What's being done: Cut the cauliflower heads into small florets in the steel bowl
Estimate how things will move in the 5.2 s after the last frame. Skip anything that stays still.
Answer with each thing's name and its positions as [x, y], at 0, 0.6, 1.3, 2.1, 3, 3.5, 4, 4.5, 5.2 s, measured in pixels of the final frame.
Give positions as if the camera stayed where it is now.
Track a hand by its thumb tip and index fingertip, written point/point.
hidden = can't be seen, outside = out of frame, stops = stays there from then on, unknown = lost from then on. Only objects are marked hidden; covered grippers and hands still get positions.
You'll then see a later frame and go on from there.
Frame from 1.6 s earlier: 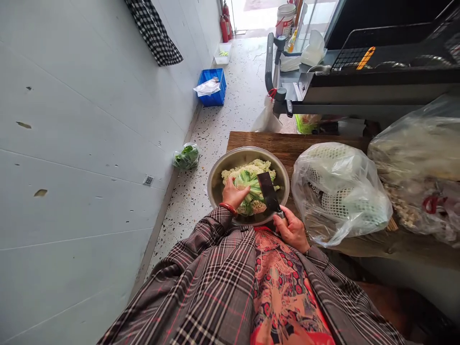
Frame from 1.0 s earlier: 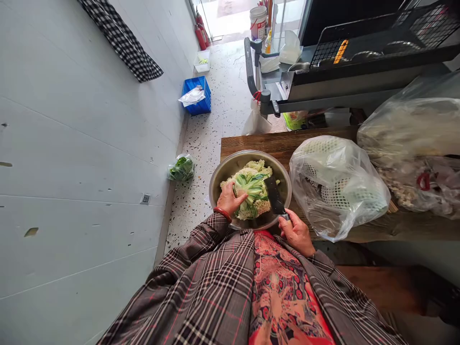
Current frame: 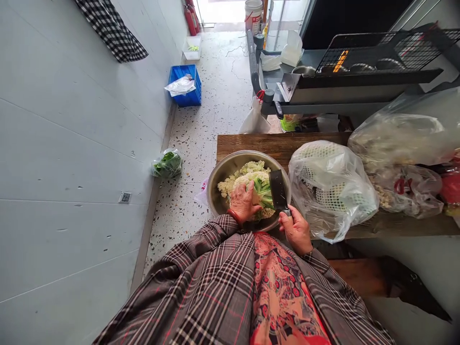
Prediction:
small cleaver with pale wooden handle: [280, 194] [284, 194] [285, 187] [280, 194] [273, 197] [307, 194] [301, 198] stops
large black cleaver: hidden hidden hidden hidden hidden hidden hidden [278, 103] [290, 168]
cauliflower head with green stalks: [256, 191] [259, 192] [255, 197] [251, 196] [254, 196] [252, 192] [250, 189] [244, 188] [249, 194]
left hand: [260, 207]/[253, 182] [254, 203]/[259, 185] [254, 210]/[245, 199] [257, 205]/[250, 187] [253, 199]/[253, 193] [248, 192]/[250, 185] [249, 191]/[251, 185] [248, 195]/[251, 187] [246, 208]/[238, 197]
right hand: [281, 214]/[282, 206] [288, 216]/[288, 207] [294, 208]/[290, 199] [294, 210]/[288, 207] [284, 217]/[279, 211] [311, 205]/[311, 197] [294, 144]/[293, 137] [277, 112]/[279, 104] [305, 207]/[301, 201]

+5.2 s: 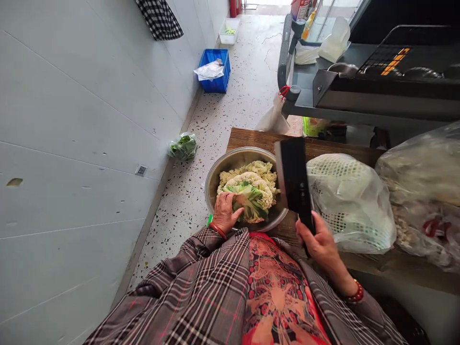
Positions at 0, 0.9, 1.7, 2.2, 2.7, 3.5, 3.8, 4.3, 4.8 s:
large black cleaver: [295, 180] [263, 210] [275, 203] [275, 205] [269, 206] [267, 209] [261, 208] [265, 207] [286, 203]
left hand: [242, 209]/[236, 196] [243, 210]/[239, 198] [244, 210]/[240, 194] [243, 205]/[249, 196] [241, 192]/[239, 190] [241, 196]/[241, 191] [242, 199]/[241, 194] [245, 195]/[242, 192] [246, 190]/[240, 190]
right hand: [301, 228]/[298, 219] [285, 247]/[281, 234] [293, 244]/[291, 230] [287, 247]/[287, 233] [285, 245]/[282, 232] [280, 243]/[277, 236] [278, 244]/[276, 234] [284, 238]/[282, 227] [295, 244]/[293, 233]

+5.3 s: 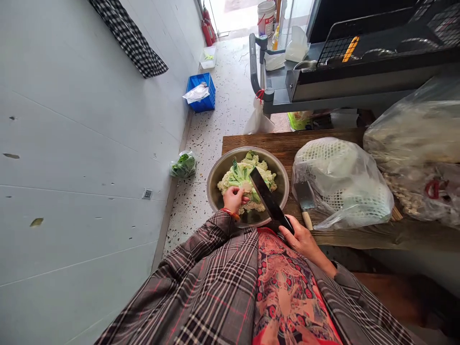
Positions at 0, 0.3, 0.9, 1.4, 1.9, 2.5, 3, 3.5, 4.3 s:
large black cleaver: [267, 196] [268, 197] [272, 195] [274, 198] [265, 198] [256, 197] [267, 190] [261, 198] [265, 189]
left hand: [245, 189]/[241, 192] [245, 189]/[241, 193] [243, 195]/[242, 184] [243, 195]/[253, 184] [242, 190]/[240, 179] stops
right hand: [282, 228]/[280, 219] [281, 229]/[281, 221] [284, 231]/[283, 221] [281, 235]/[281, 225] [269, 235]/[270, 225] [266, 224]/[266, 219] [274, 220]/[275, 216] [275, 226]/[274, 218] [275, 223]/[275, 214]

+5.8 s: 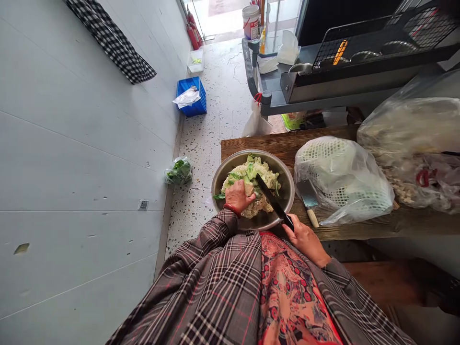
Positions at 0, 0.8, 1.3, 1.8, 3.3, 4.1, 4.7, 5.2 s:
large black cleaver: [271, 198] [271, 200] [273, 192] [271, 177] [270, 193] [279, 188] [272, 189] [264, 196]
left hand: [254, 194]/[245, 186] [250, 199]/[246, 187] stops
right hand: [285, 226]/[285, 218] [286, 231]/[284, 223] [288, 227]/[286, 218] [290, 212]/[287, 202] [292, 220]/[288, 210] [294, 209]/[295, 213] [292, 216]/[289, 208] [287, 214]/[285, 209]

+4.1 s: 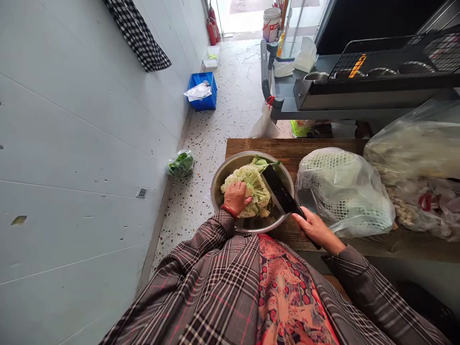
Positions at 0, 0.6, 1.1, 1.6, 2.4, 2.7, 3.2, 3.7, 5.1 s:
large black cleaver: [280, 192] [274, 192] [265, 198] [275, 191] [297, 184] [285, 184] [273, 190] [258, 194] [272, 192]
left hand: [251, 196]/[247, 186] [250, 197]/[245, 181] [248, 197]/[245, 186] [250, 195]/[244, 185] [238, 193]/[239, 179] [239, 193]/[237, 181] [239, 188]/[233, 176] [239, 195]/[234, 183] [237, 203]/[238, 189]
right hand: [293, 215]/[294, 219] [291, 221]/[288, 213] [285, 219]/[283, 214] [292, 218]/[290, 215] [305, 215]/[304, 210] [298, 214]/[296, 207] [288, 220]/[287, 211] [281, 221]/[277, 209] [289, 222]/[286, 215]

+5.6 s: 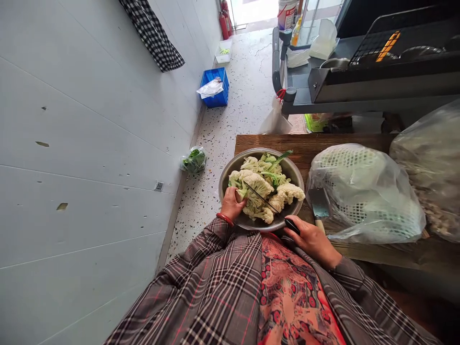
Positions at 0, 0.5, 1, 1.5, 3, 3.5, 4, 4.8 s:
large black cleaver: [265, 201] [260, 203] [267, 193] [259, 204] [275, 194] [274, 192] [274, 201] [270, 202]
cauliflower head with green stalks: [251, 191] [249, 187] [246, 191] [248, 186] [245, 184] [251, 194] [252, 193] [243, 185]
left hand: [245, 198]/[240, 191] [244, 202]/[240, 194] [241, 199]/[233, 194] [241, 196]/[233, 195] [232, 189]/[234, 188] [248, 190]/[245, 182] [247, 187]/[251, 189] [237, 196]/[231, 185]
right hand: [287, 230]/[283, 220] [281, 225]/[279, 220] [286, 226]/[283, 220] [276, 231]/[277, 231] [285, 228]/[284, 225] [287, 232]/[286, 223] [289, 239]/[288, 230] [285, 240]/[284, 229]

